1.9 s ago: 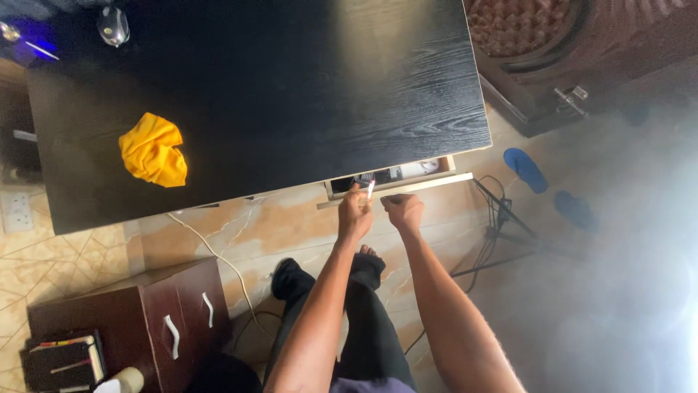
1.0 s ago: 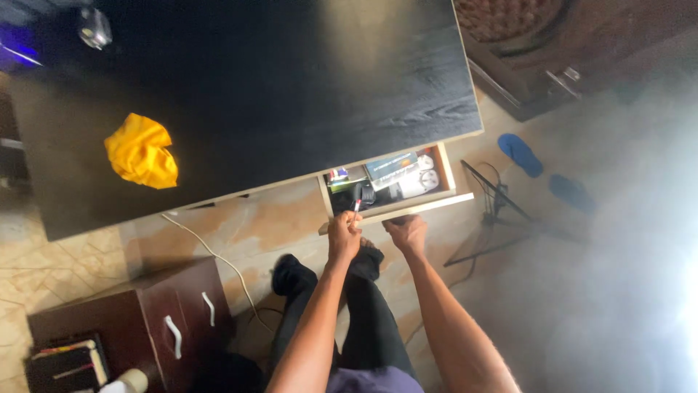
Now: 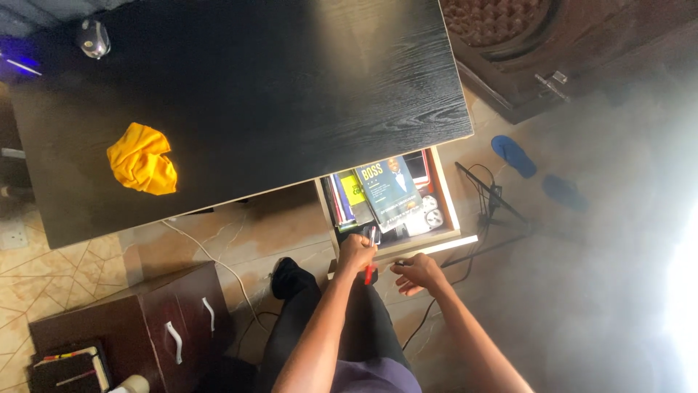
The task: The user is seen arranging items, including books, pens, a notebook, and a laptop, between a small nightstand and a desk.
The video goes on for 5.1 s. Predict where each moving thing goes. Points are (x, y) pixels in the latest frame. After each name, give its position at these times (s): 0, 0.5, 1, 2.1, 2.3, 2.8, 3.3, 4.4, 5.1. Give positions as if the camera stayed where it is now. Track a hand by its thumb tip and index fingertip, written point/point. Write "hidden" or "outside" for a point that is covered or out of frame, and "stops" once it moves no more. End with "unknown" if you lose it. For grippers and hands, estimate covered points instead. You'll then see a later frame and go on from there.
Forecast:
red and white pen: (371, 251) (395, 226) (426, 189) (414, 186) (416, 185) (422, 183) hidden hidden hidden
stack of books with blue BOSS cover: (389, 190) (389, 190) (378, 197) (387, 206) (386, 206) (380, 204) (378, 221) (290, 182) (262, 163)
left hand: (376, 247)/(375, 250) (392, 211)/(390, 215) (387, 238)/(385, 242) (381, 235)/(379, 241) (384, 227)/(378, 231) (372, 219)/(366, 219) (362, 243)/(360, 234) (295, 182)/(288, 173) (281, 173)/(252, 146)
right hand: (395, 266)/(398, 268) (395, 226)/(393, 227) (423, 193)/(426, 194) (415, 197)/(416, 191) (414, 196)/(409, 190) (417, 197)/(414, 190) (396, 208)/(399, 212) (313, 183)/(319, 169) (289, 172)/(290, 139)

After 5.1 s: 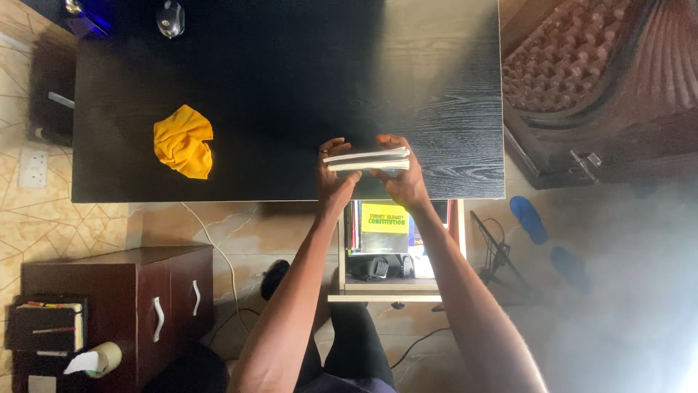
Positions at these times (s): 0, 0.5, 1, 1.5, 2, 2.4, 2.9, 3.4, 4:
stack of books with blue BOSS cover: (366, 162) (335, 157) (248, 266) (232, 326) (233, 309) (231, 307) (268, 302) (303, 310) (325, 316)
dark brown drawer with white handle: (194, 297) (194, 297) (194, 297) (194, 297) (194, 297) (200, 291) (224, 274) (252, 274) (266, 269)
left hand: (362, 171)/(345, 142) (334, 177)/(321, 167) (225, 279)/(231, 271) (206, 348)/(206, 347) (218, 324)/(217, 323) (217, 323)/(217, 325) (255, 316)/(253, 320) (287, 322)/(287, 321) (309, 327)/(310, 325)
right hand: (369, 172)/(378, 145) (337, 178)/(349, 155) (223, 292)/(225, 263) (195, 297)/(221, 294) (190, 318)/(204, 300) (196, 322)/(201, 304) (233, 310)/(234, 281) (265, 316)/(275, 291) (286, 316)/(294, 300)

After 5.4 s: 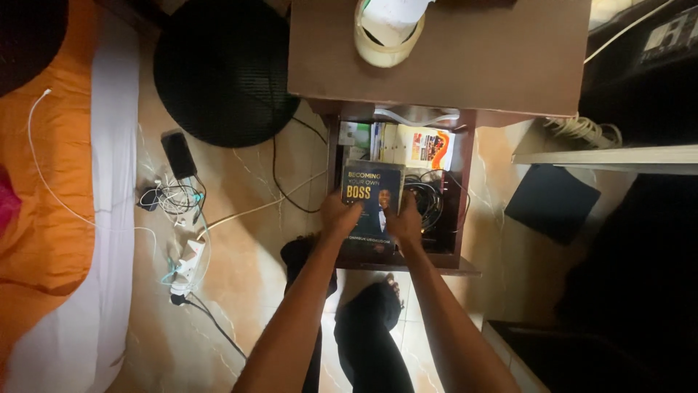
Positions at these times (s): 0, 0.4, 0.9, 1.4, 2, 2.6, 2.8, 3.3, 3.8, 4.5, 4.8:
stack of books with blue BOSS cover: (371, 207) (365, 203) (359, 195) (376, 173) stops
bundle of black cables: (423, 204) (423, 204) (414, 196) (425, 186) (428, 183) (422, 190) (425, 191) (423, 190) (430, 190) (428, 196) (428, 197)
left hand: (358, 204)/(357, 197) (367, 214)/(362, 207) (367, 224)/(363, 204) (408, 197)/(412, 172) (426, 223)/(423, 164) (406, 215)/(420, 161) (405, 216)/(423, 158) (408, 206)/(413, 162) (406, 213)/(412, 179) (405, 216)/(421, 161) (404, 219)/(424, 161)
right hand: (381, 201)/(393, 194) (382, 212)/(387, 198) (382, 204)/(407, 185) (422, 187)/(427, 159) (410, 199)/(425, 164) (407, 196)/(424, 163) (409, 198)/(429, 162) (412, 199)/(427, 163) (420, 187)/(434, 156) (415, 186)/(435, 159) (416, 187)/(431, 163)

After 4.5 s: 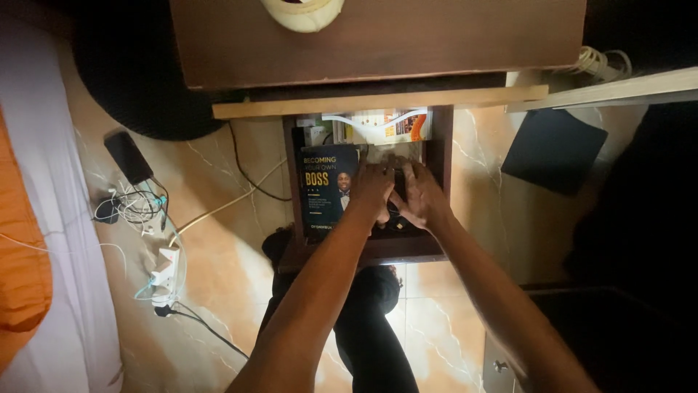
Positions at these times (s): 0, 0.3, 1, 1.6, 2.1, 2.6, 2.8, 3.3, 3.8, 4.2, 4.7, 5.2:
dark brown drawer with white handle: (369, 186) (369, 186) (369, 186) (369, 186) (369, 186) (367, 181) (366, 175) (368, 169) (381, 151) (382, 123) (332, 7) (332, 7)
roll of masking tape: (303, 11) (303, 11) (303, 11) (303, 11) (303, 11) (303, 11) (303, 11) (303, 11) (303, 11) (303, 11) (303, 11) outside
left hand: (380, 222)/(388, 158) (380, 225)/(391, 158) (383, 226)/(391, 180) (381, 227)/(384, 169) (390, 220)/(392, 162) (306, 207)/(293, 208) (281, 224)/(292, 238) (302, 235)/(293, 240) (293, 201)/(295, 209) (292, 172)/(290, 180) (246, 74)/(239, 69) outside
right hand: (385, 189)/(402, 154) (386, 191)/(398, 159) (391, 192)/(400, 166) (417, 164)/(409, 167) (412, 184)/(416, 166) (433, 201)/(459, 192) (452, 203)/(474, 219) (461, 205)/(467, 225) (466, 176)/(462, 193) (454, 153)/(470, 154) (415, 87)/(419, 82) outside

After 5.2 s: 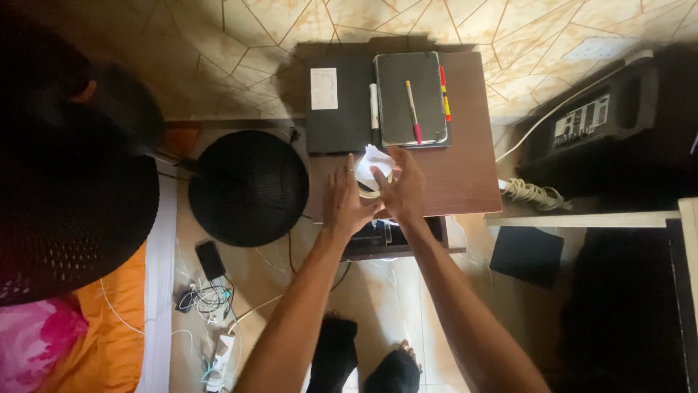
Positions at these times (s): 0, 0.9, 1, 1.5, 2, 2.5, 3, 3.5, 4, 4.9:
roll of masking tape: (371, 181) (459, 278) (547, 347) outside outside outside outside outside outside outside
bunch of white paper slips: (374, 166) (485, 225) (575, 294) outside outside outside outside outside outside outside
left hand: (389, 210)/(349, 155) outside/(604, 319) outside outside outside outside outside outside outside outside
right hand: (370, 172)/(391, 151) (628, 306)/(586, 293) outside outside outside outside outside outside outside outside

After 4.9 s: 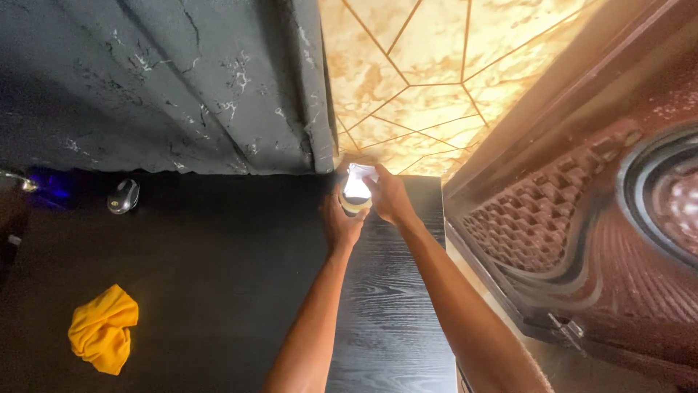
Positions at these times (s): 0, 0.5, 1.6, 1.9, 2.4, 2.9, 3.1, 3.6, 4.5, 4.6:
roll of masking tape: (356, 201) (358, 194) hidden hidden (355, 156) stops
bunch of white paper slips: (359, 181) (359, 181) (351, 187) (347, 183) (348, 184) (358, 186) (364, 187) (369, 191) (359, 195) (358, 195)
left hand: (369, 212)/(339, 184) (357, 196)/(337, 166) (341, 177)/(341, 177) (345, 175)/(331, 172) (352, 175)/(341, 169) (340, 167)/(355, 172) (340, 165)/(362, 169) (373, 195)/(373, 181) (352, 170)/(368, 170) (350, 168)/(356, 168)
right hand: (366, 180)/(372, 177) (365, 174)/(370, 167) (364, 171)/(365, 172) (353, 174)/(358, 175) (357, 177)/(362, 175) (359, 181)/(378, 185) (378, 160)/(366, 164) (376, 161)/(365, 160) (389, 176)/(366, 176) (391, 181)/(368, 178)

